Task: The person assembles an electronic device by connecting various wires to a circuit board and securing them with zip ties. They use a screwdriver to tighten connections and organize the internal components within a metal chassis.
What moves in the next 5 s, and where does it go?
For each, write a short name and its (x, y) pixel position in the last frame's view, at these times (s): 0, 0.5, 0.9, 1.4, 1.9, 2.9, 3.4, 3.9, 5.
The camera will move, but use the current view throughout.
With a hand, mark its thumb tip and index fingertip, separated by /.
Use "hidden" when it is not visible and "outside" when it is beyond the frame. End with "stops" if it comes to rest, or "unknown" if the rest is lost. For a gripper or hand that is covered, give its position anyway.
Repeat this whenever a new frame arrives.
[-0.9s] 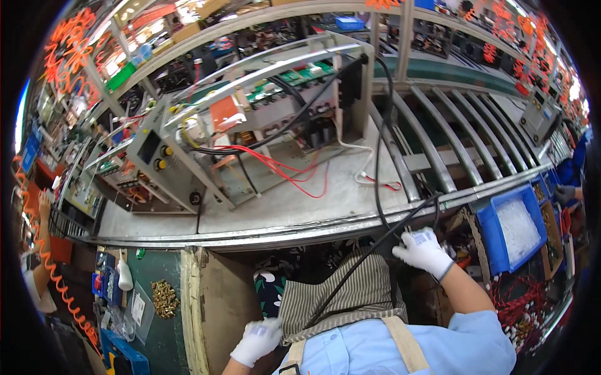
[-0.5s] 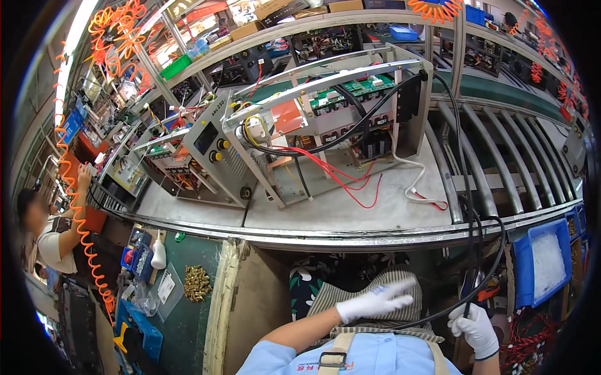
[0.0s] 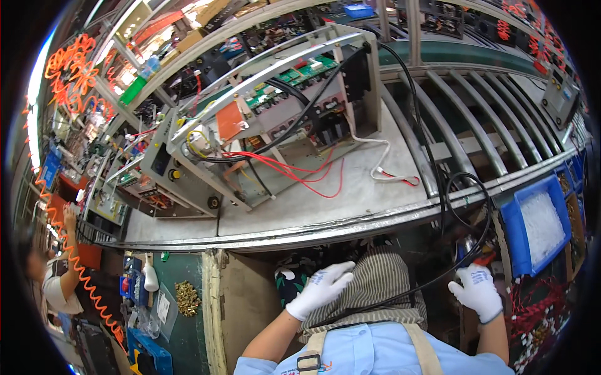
open metal chassis with circuit boards: (282, 117) (282, 117) (285, 117) (294, 122) (288, 123) (295, 126) stops
long black power cable: (441, 206) (432, 176) (432, 176) (432, 176) (432, 176) (465, 124) (446, 162) stops
bunch of red wires: (289, 172) (302, 155) (285, 176) (270, 178) (246, 198) (237, 202) stops
short thick black cable bundle: (300, 100) (300, 100) (300, 100) (300, 100) (300, 100) (300, 100) (300, 100) (300, 100) (300, 120)
left hand: (351, 276)/(350, 263) (298, 185)/(298, 171) (249, 179)/(230, 167) (250, 210)/(243, 204) (239, 203)/(242, 183) (222, 102)/(245, 109) (230, 178)/(235, 181) (241, 151)/(244, 148) (326, 170)/(330, 152)
right hand: (455, 282)/(463, 277) (390, 95)/(402, 75) (381, 97)/(380, 90) (392, 112)/(393, 105) (405, 69)/(403, 38) (430, 59)/(431, 58) (393, 60)/(397, 54) (388, 52)/(393, 50) (379, 61)/(387, 58)

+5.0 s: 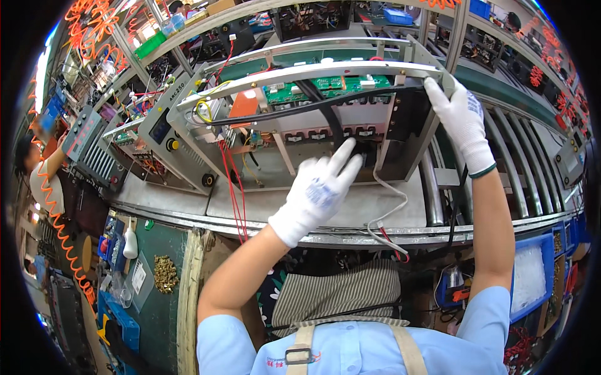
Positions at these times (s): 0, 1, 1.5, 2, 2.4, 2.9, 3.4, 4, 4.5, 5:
bunch of red wires: (236, 197) (236, 197) (236, 197) (236, 197) (247, 196) (293, 207) (283, 187) (270, 186) (270, 186) (271, 182)
short thick black cable bundle: (332, 120) (273, 120) (278, 136) (272, 148) (279, 153) stops
left hand: (341, 176)/(350, 159) (282, 152)/(278, 136) (299, 166)/(293, 161) (296, 152)/(302, 164) (257, 200)/(256, 192) (352, 259)/(367, 241) (345, 167)/(347, 161) (327, 149)/(327, 139) (337, 144)/(338, 140) (340, 149)/(340, 148)
right hand: (427, 79)/(432, 78) (300, 189)/(299, 163) (317, 176)/(329, 151) (321, 179)/(327, 153) (302, 206)/(315, 172) (359, 262)/(358, 268) (392, 193)/(388, 178) (349, 150)/(350, 136) (346, 144)/(349, 134) (355, 158)/(360, 142)

